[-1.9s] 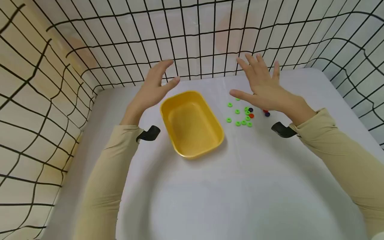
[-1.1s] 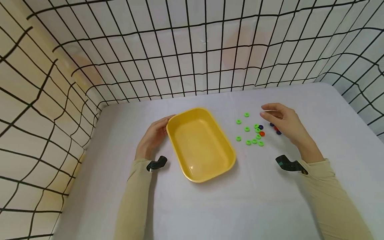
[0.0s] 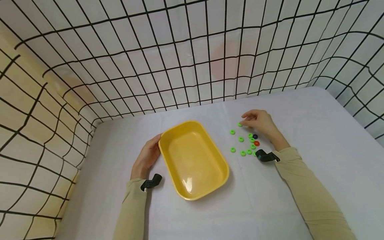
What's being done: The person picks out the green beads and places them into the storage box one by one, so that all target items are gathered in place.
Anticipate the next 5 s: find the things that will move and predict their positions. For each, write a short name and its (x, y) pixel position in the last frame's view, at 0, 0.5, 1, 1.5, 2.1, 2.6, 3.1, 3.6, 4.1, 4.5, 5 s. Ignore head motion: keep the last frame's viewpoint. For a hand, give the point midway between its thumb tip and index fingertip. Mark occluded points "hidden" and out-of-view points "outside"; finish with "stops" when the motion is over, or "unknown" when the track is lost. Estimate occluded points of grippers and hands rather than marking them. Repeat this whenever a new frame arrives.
green ring bead: (240, 124) (239, 124) (240, 123) (239, 124) (239, 124) (240, 121) (225, 113) (174, 133) (169, 146) (170, 148) (170, 149)
right hand: (244, 120) (242, 122) (242, 124) (242, 124) (242, 124) (243, 123) (228, 113) (178, 132) (173, 147) stops

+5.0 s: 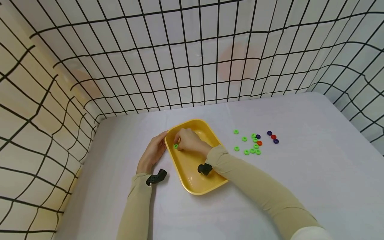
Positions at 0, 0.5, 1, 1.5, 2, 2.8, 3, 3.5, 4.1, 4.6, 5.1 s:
green ring bead: (236, 132) (236, 132) (236, 132) (236, 132) (236, 132) (235, 132) (235, 132) (220, 118) (179, 141) (184, 145) (185, 146)
right hand: (178, 146) (178, 143) (216, 120) (232, 130) (238, 131) (238, 132) (238, 132) (222, 120) (182, 142) (190, 145) (191, 145)

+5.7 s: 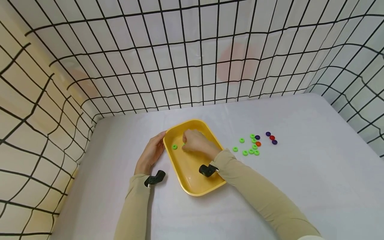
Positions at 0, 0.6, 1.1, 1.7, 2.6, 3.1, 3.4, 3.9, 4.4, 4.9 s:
right hand: (187, 146) (220, 122) (242, 137) (243, 139) (244, 139) (242, 136) (228, 123) (190, 137) (191, 142) (191, 142)

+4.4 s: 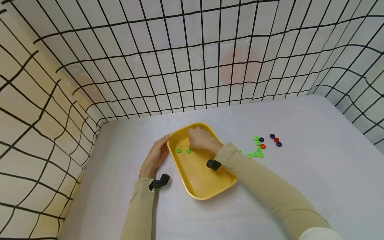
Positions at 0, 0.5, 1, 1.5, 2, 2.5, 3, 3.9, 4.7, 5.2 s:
right hand: (194, 145) (195, 145) (224, 131) (264, 135) (264, 149) (266, 155) (266, 155) (266, 155) (265, 156) (257, 147)

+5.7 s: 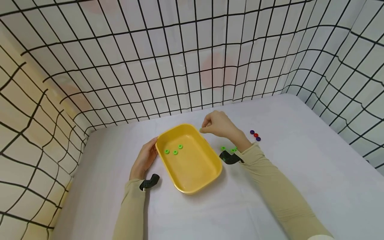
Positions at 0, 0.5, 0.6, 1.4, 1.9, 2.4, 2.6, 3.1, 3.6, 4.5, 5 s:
right hand: (204, 131) (184, 140) (183, 141) (180, 145) (185, 128) (222, 136) (223, 140) (225, 147) stops

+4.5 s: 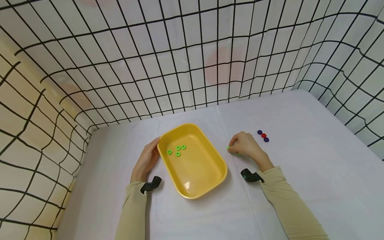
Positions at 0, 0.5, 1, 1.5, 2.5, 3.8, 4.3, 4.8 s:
green ring bead: (229, 148) (228, 147) (205, 130) (197, 135) (184, 144) stops
right hand: (232, 149) (232, 146) (208, 131) (186, 137) (188, 127) (247, 135) stops

